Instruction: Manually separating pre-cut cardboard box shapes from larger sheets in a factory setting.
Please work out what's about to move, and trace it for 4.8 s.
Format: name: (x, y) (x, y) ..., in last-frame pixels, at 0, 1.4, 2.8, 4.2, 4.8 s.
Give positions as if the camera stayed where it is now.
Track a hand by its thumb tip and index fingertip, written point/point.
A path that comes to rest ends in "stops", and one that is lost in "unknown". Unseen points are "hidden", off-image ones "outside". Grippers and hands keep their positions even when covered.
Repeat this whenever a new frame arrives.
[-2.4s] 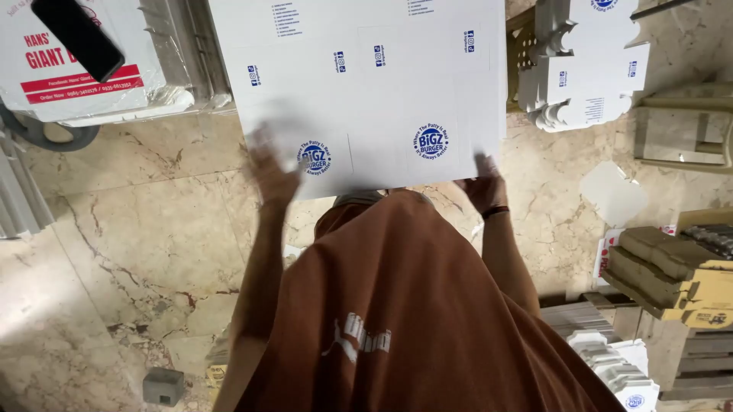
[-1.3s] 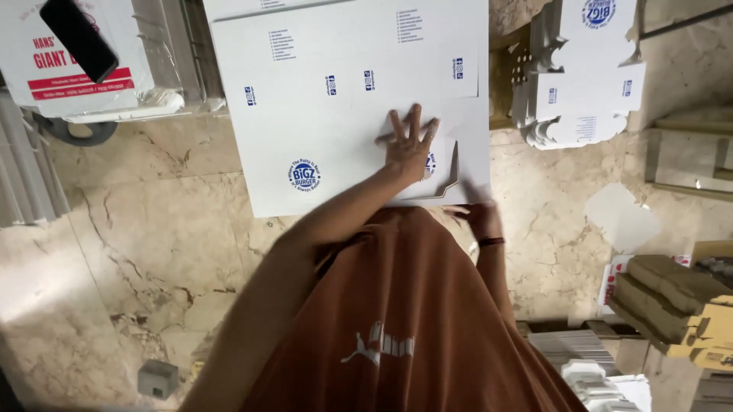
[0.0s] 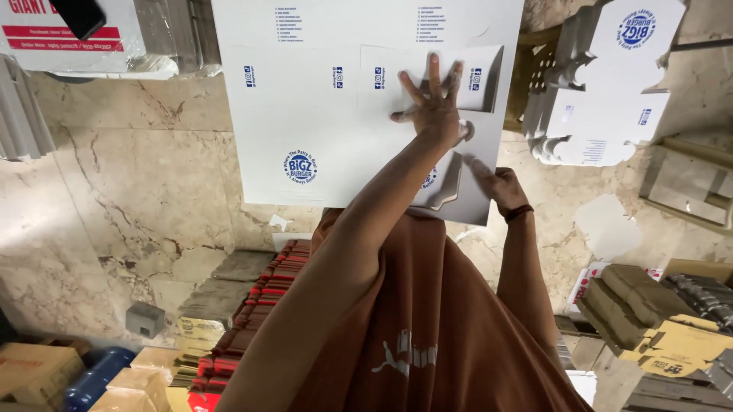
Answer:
large white die-cut cardboard sheets: (366, 86) (360, 114) (352, 113) (360, 106) (348, 99)
bundle of white BigZ Burger box blanks: (426, 97) (415, 107) (401, 123) (403, 106) (391, 102)
left hand: (466, 129)/(458, 66) (386, 130)/(433, 97) (334, 183)/(324, 126) (283, 166)/(276, 155) (258, 146)/(276, 151)
right hand: (472, 161)/(467, 163) (367, 190)/(366, 183) (304, 200)/(301, 209) (272, 169)/(291, 169) (253, 126)/(272, 150)

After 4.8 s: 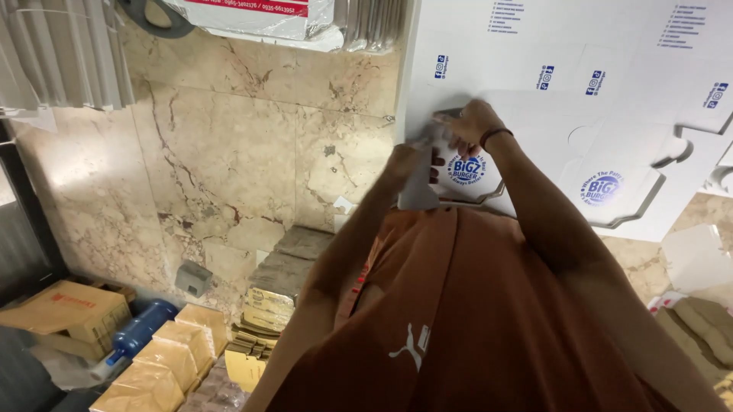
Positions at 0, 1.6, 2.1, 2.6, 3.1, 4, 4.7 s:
large white die-cut cardboard sheets: (567, 103) (567, 105) (568, 106) (554, 117) (577, 98) stops
bundle of white BigZ Burger box blanks: (636, 114) (639, 120) (648, 120) (634, 131) (659, 112) (667, 111) (665, 109)
left hand: (430, 139)/(439, 146) (481, 151)/(474, 151) (411, 197)/(420, 186) (417, 178)/(399, 148) (523, 122)/(504, 62) (510, 123)/(507, 85) (577, 168)/(546, 157)
right hand: (437, 118)/(450, 147) (470, 103)/(463, 105) (554, 186)/(567, 199) (535, 183)/(544, 196) (541, 176)/(540, 187) (557, 177)/(546, 179) (591, 140)/(605, 161)

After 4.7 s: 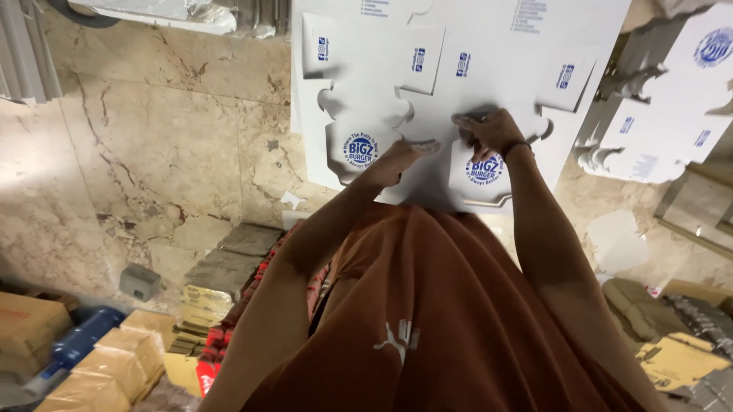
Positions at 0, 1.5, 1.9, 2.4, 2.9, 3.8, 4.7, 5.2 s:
large white die-cut cardboard sheets: (441, 86) (441, 84) (441, 96) (484, 161) (544, 47) (422, 66) (436, 58) (424, 64)
bundle of white BigZ Burger box blanks: (507, 92) (505, 94) (506, 105) (548, 169) outside (491, 87) (489, 79) (484, 82)
left hand: (438, 148)/(423, 140) (421, 92)/(410, 91) outside (484, 172)/(494, 158) (338, 131)/(359, 83) (428, 213)/(423, 208) (513, 140)/(515, 78) (500, 167)/(511, 97)
right hand: (454, 122)/(471, 142) (467, 215)/(462, 232) (439, 180)/(425, 168) (448, 209)/(446, 200) outside (558, 180)/(535, 195) (544, 167)/(525, 174) (517, 184)/(511, 208)

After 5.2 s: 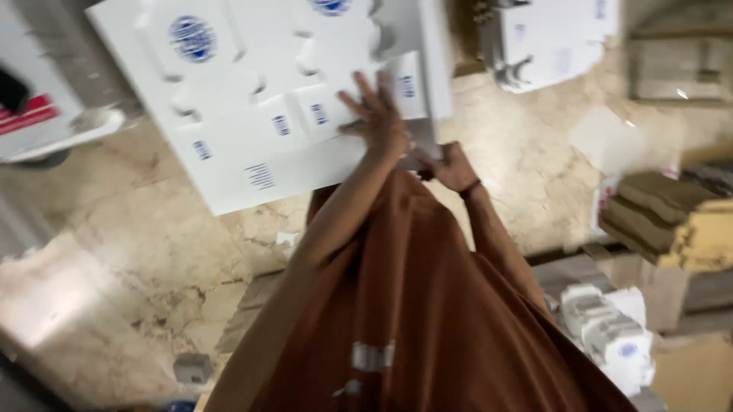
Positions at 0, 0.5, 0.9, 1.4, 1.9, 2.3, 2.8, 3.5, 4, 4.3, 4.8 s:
large white die-cut cardboard sheets: (281, 80) (284, 69) (306, 77) (315, 77) (299, 62) (283, 73) (255, 75) (242, 83) (257, 77) (272, 62) (276, 65)
bundle of white BigZ Burger box blanks: (349, 69) (348, 63) (353, 70) (359, 76) (358, 68) (358, 60) (358, 56) (371, 48) (417, 24) (531, 33) outside
left hand: (405, 135)/(375, 71) (356, 125)/(376, 77) (323, 137)/(363, 103) (329, 140)/(371, 97) (348, 129)/(370, 109) (311, 58)/(323, 48) (273, 115)/(285, 97) (235, 128)/(254, 115) (265, 108)/(272, 146) (401, 57)/(398, 66) (406, 88)/(383, 75)
right hand: (417, 145)/(425, 169) (410, 146)/(415, 167) (375, 156)/(372, 142) (345, 158)/(343, 155) (439, 130)/(423, 130) (349, 157)/(354, 132) (417, 118)/(405, 134) (407, 109)/(410, 106) (450, 87)/(452, 86) (583, 91)/(585, 86) (659, 32)/(654, 33)

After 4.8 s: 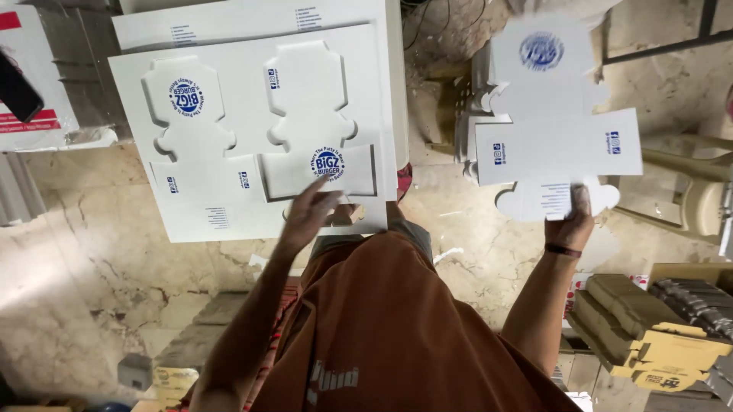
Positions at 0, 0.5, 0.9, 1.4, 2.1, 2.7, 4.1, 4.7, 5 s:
large white die-cut cardboard sheets: (254, 137) (257, 144) (295, 123) (288, 122) (269, 127) (270, 123) (289, 133) (292, 139) (285, 151)
bundle of white BigZ Burger box blanks: (550, 124) (521, 112) (477, 127) stops
left hand: (338, 195)/(329, 175) (220, 243)/(206, 256) (208, 236)/(193, 226) (34, 102)/outside (11, 85)/outside (90, 147)/(43, 126) (261, 208)/(235, 159) (231, 202)/(240, 159) (216, 202)/(225, 165)
right hand: (579, 187)/(576, 186) (535, 163)/(536, 180) (444, 218)/(423, 211) (311, 203)/(308, 205) (313, 228)/(315, 220) (309, 215)/(297, 219) (277, 212)/(288, 202) (265, 221)/(268, 213) (227, 219)/(231, 223)

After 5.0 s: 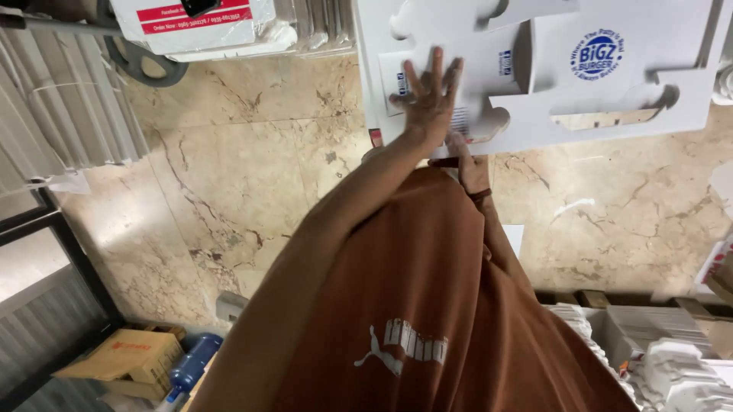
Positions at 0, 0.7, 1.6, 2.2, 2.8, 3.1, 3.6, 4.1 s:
large white die-cut cardboard sheets: (538, 40) (520, 37) (516, 28) (530, 3) (524, 6) outside outside outside
left hand: (429, 115)/(459, 61) (401, 104)/(445, 70) (429, 113)/(451, 78) (365, 109)/(353, 90) (367, 51)/(350, 47) (388, 14)/(359, 19) (387, 12)/outside outside
right hand: (456, 132)/(450, 139) (385, 155)/(385, 147) (405, 141)/(401, 141) (545, 134)/(551, 131) outside outside outside outside

